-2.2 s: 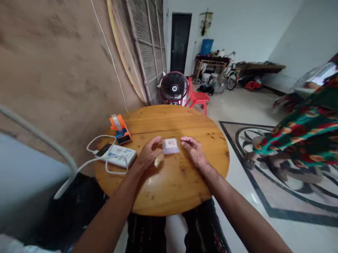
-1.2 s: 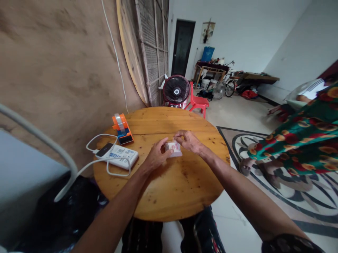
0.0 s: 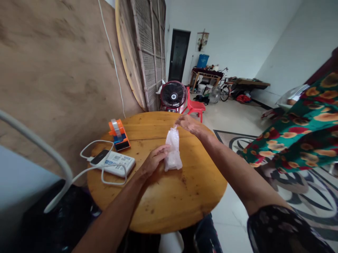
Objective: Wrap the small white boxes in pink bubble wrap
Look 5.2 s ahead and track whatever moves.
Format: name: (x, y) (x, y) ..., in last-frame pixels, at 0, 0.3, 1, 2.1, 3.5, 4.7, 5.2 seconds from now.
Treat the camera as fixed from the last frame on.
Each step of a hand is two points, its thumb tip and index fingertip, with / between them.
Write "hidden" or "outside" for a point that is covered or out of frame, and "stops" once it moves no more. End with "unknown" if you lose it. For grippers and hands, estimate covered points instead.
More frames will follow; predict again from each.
pink bubble wrap sheet: (173, 150) (172, 151) (173, 150) (173, 147) (174, 150) (173, 159) (172, 163)
small white box with red logo: hidden hidden hidden (171, 155) (171, 155) (196, 150) (206, 149)
left hand: (169, 153)/(171, 147) (169, 154)/(170, 145) (171, 154)/(167, 142) (155, 148)/(153, 154) (161, 156)/(163, 146) (166, 158)/(168, 146) (168, 164)/(169, 149)
right hand: (177, 124)/(177, 126) (176, 123)/(177, 125) (182, 134)/(183, 138) (190, 135)/(192, 141) (193, 136)/(188, 136) (199, 157)/(197, 145) (213, 161)/(210, 155)

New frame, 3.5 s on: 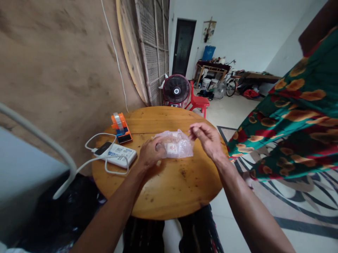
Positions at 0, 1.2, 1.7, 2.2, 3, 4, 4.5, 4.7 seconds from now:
pink bubble wrap sheet: (174, 145) (173, 153) (173, 157) (169, 154) (175, 156) (173, 154) (172, 152) (171, 152)
small white box with red logo: (172, 149) (196, 144) (207, 144) stops
left hand: (161, 150)/(163, 140) (166, 152)/(168, 140) (168, 157)/(170, 143) (163, 155)/(166, 136) (169, 151)/(172, 143) (171, 155)/(169, 143) stops
right hand: (192, 130)/(188, 130) (199, 151)/(197, 140) (212, 155)/(210, 150) (171, 150)/(168, 143) (174, 144)/(174, 137) (177, 140)/(177, 137) (172, 142)/(171, 134) (171, 141)/(171, 133)

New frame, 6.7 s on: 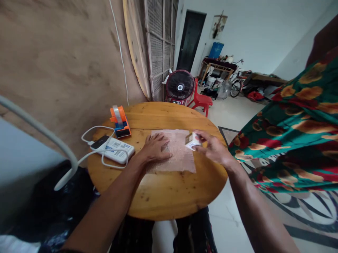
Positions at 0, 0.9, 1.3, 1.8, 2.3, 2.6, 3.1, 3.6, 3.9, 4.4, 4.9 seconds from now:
pink bubble wrap sheet: (172, 151) (169, 155) (169, 155) (167, 150) (168, 143) (170, 143) (172, 145) (172, 146) (173, 144) stops
small white box with red logo: (193, 141) (170, 146) stops
left hand: (171, 156)/(169, 142) (161, 148)/(169, 137) unknown
right hand: (194, 148)/(191, 134) (173, 154)/(166, 138) (178, 159)/(172, 144) (176, 164)/(173, 165) (176, 143)/(175, 147) (174, 143)/(175, 144) (173, 144)/(174, 148) (173, 145)/(173, 144) (174, 144)/(169, 133) (174, 144)/(171, 131) (174, 144)/(171, 129)

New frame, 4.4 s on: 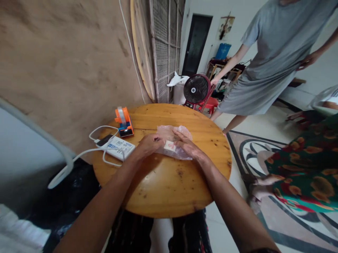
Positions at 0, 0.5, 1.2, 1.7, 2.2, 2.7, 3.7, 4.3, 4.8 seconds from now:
pink bubble wrap sheet: (174, 143) (173, 141) (178, 141) (181, 141) (180, 141) (180, 142) (179, 142) (179, 141) (176, 139)
left hand: (164, 142)/(162, 145) (162, 145)/(151, 138) unknown

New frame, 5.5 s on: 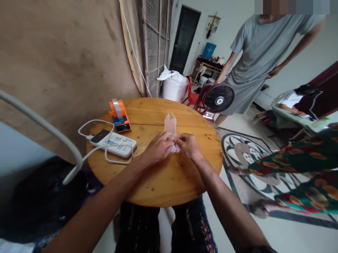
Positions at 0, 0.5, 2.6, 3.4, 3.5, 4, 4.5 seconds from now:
left hand: (172, 146)/(174, 148) (171, 146)/(174, 141) unknown
right hand: (175, 139)/(176, 143) (178, 144)/(172, 146) (177, 145)/(175, 147) (177, 145)/(173, 138) (178, 143)/(175, 138) (172, 122)/(176, 127) (169, 124)/(172, 125)

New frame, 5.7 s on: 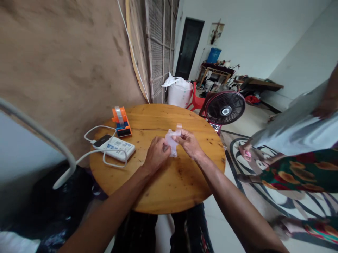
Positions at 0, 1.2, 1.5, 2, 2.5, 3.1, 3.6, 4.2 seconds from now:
pink bubble wrap sheet: (172, 143) (169, 151) (169, 152) (171, 146) (172, 148) (170, 149) stops
left hand: (168, 147)/(167, 147) (164, 159)/(168, 138) (171, 156)/(173, 142) (170, 150)/(171, 143) (173, 148)/(174, 147) (172, 146)/(171, 146) (173, 149)/(173, 145) (173, 147)/(171, 147)
right hand: (173, 137)/(175, 138) (174, 157)/(169, 155) (174, 156)/(169, 154) (172, 157)/(172, 140) (173, 150)/(174, 139) (174, 148)/(175, 138) (176, 147)/(176, 140) (177, 147)/(175, 148)

